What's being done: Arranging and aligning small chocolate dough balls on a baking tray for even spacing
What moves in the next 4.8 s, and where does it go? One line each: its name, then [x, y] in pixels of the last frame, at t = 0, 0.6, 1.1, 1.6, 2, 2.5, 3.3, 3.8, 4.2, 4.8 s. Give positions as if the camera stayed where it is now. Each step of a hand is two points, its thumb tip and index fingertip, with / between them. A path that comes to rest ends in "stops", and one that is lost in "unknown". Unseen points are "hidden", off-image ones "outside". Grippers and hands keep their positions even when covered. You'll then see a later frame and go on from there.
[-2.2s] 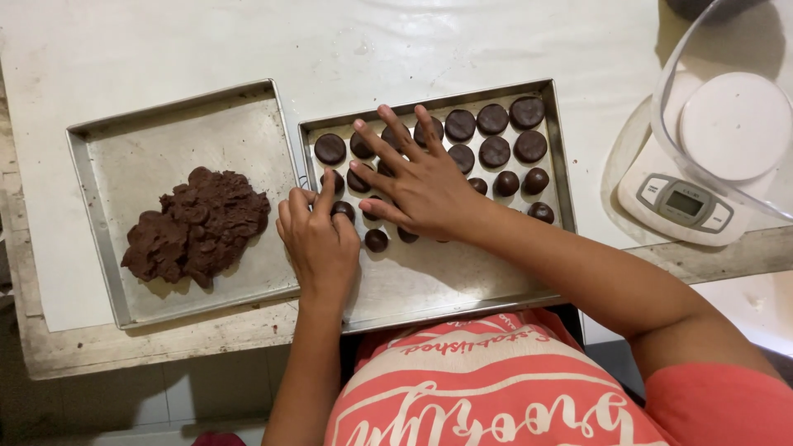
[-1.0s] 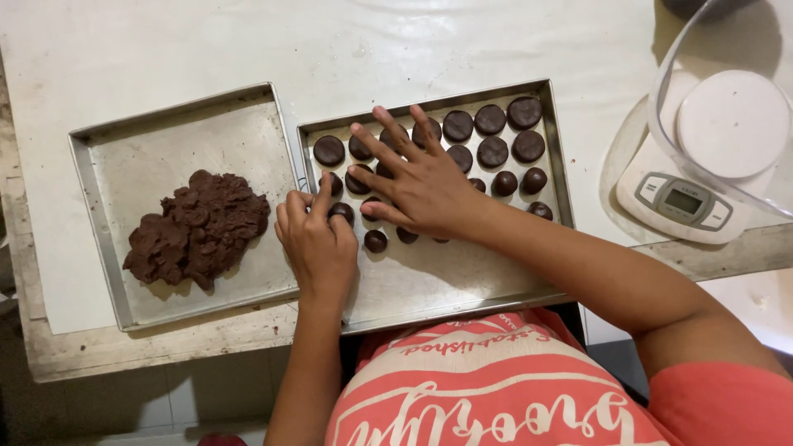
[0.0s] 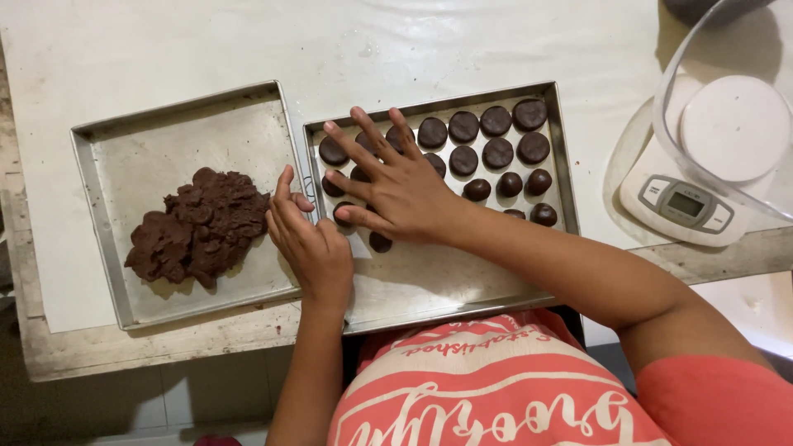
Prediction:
left hand: [322, 232]/[288, 168] [323, 233]/[292, 167] [321, 231]/[294, 168] [324, 230]/[324, 178] [459, 232]/[478, 186] [490, 219]/[519, 175] [476, 221]/[508, 185] [472, 224]/[506, 186] [470, 224]/[504, 188] [472, 224]/[503, 194]
right hand: [332, 217]/[322, 176] [330, 223]/[321, 188] [336, 213]/[329, 173] [443, 161]/[409, 104] [547, 214]/[542, 169] [553, 211]/[545, 169] [546, 205]/[543, 167] [548, 217]/[536, 182] [555, 216]/[551, 182] [557, 219]/[536, 190]

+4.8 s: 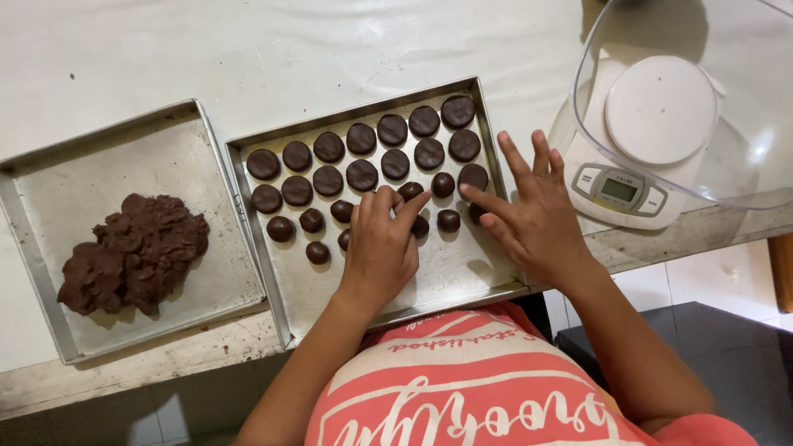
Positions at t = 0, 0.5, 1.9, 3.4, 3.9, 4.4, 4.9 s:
left hand: [400, 230]/[427, 197] [399, 228]/[424, 197] [384, 225]/[405, 192] [387, 225]/[406, 190] [386, 227]/[404, 192] [367, 231]/[387, 188] [353, 236]/[371, 196]
right hand: [478, 218]/[461, 189] [474, 201]/[463, 171] [437, 225]/[425, 185] [453, 224]/[436, 189] [444, 215]/[434, 177] [430, 233]/[413, 184] [405, 233]/[394, 188]

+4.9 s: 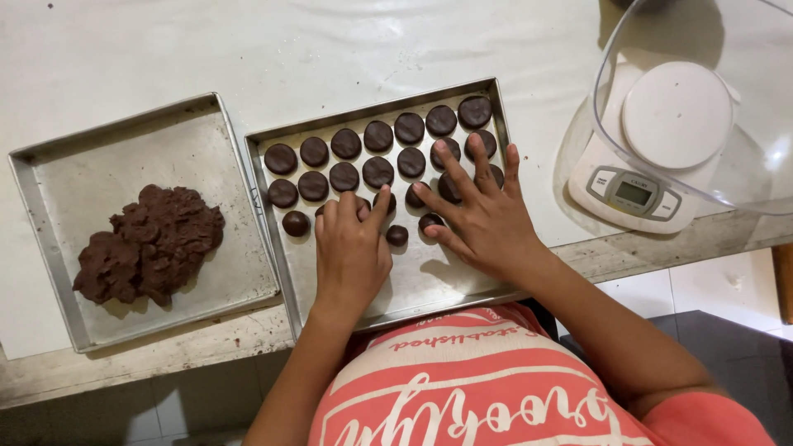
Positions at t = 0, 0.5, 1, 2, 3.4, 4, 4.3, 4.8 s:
left hand: [368, 232]/[388, 193] [368, 232]/[385, 192] [367, 233]/[384, 194] [365, 232]/[383, 195] [335, 247]/[351, 207] [330, 246]/[346, 205] stops
right hand: [421, 230]/[411, 185] [417, 236]/[405, 196] [428, 225]/[421, 184] [430, 238]/[417, 197] [375, 256]/[373, 197] [374, 250]/[369, 204] [385, 253]/[374, 210] [384, 238]/[382, 191]

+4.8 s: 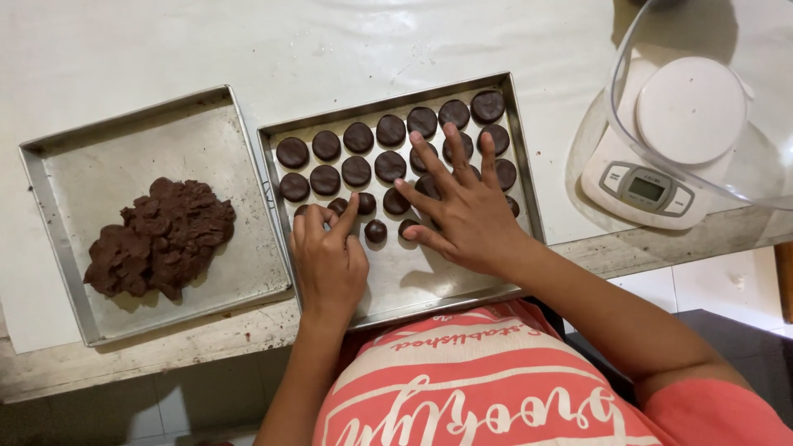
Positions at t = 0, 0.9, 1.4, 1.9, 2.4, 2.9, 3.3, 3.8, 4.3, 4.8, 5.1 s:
left hand: [343, 241]/[357, 198] [342, 242]/[357, 198] [343, 241]/[358, 198] [342, 242]/[357, 198] [343, 243]/[357, 199] [341, 241]/[357, 197] [334, 251]/[343, 203] [319, 253]/[330, 207] stops
right hand: [398, 232]/[394, 185] [405, 246]/[391, 199] [393, 240]/[388, 189] [397, 252]/[381, 205] [409, 243]/[397, 193] [392, 246]/[380, 194] [366, 249]/[348, 195] [356, 255]/[339, 202] [370, 255]/[361, 205] [356, 249]/[346, 197] [360, 258]/[342, 209]

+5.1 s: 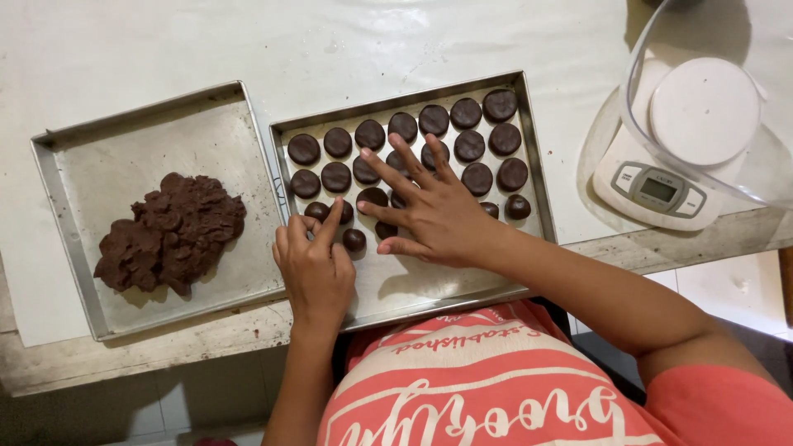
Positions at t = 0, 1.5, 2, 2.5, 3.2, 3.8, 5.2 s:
left hand: [326, 250]/[341, 205] [315, 253]/[323, 207] [307, 255]/[311, 207] [306, 254]/[310, 207] [305, 255]/[310, 206] [305, 260]/[283, 200] [311, 262]/[314, 216]
right hand: [372, 255]/[353, 206] [345, 265]/[324, 203] [337, 263]/[320, 205] [341, 265]/[329, 208] [335, 267]/[318, 212] [318, 274]/[297, 210] [436, 169]/[434, 154]

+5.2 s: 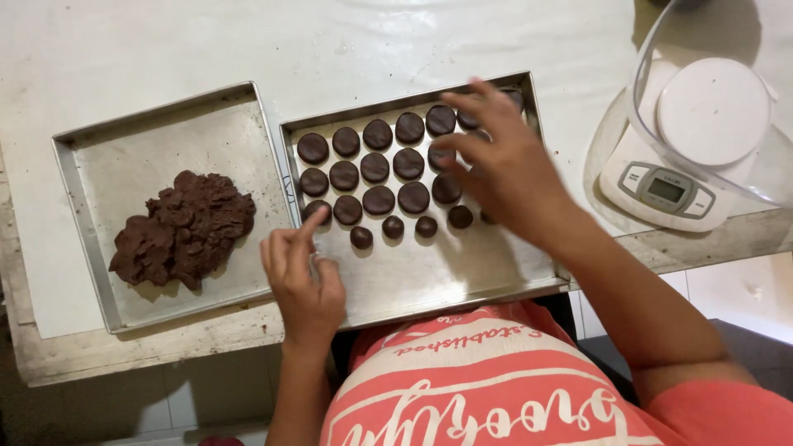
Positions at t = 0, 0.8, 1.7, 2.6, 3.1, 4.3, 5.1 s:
chocolate dough ball: [447, 188] [447, 188] [447, 188] [485, 177] [487, 178] [490, 176] hidden
chocolate dough ball: [413, 197] [413, 197] [413, 197] [413, 197] [458, 184] [451, 182] [444, 188]
left hand: [315, 256]/[319, 210] [462, 206]/[469, 164] [465, 203]/[469, 171] [423, 214]/[433, 178] [440, 213]/[451, 178] [465, 216]/[476, 176] [413, 219]/[424, 189]
right hand: [439, 165]/[437, 149] [508, 183]/[512, 165] [511, 185]/[511, 162] [474, 190]/[483, 168] [477, 186]/[489, 165] [521, 176]/[505, 150] [449, 189]/[442, 172]

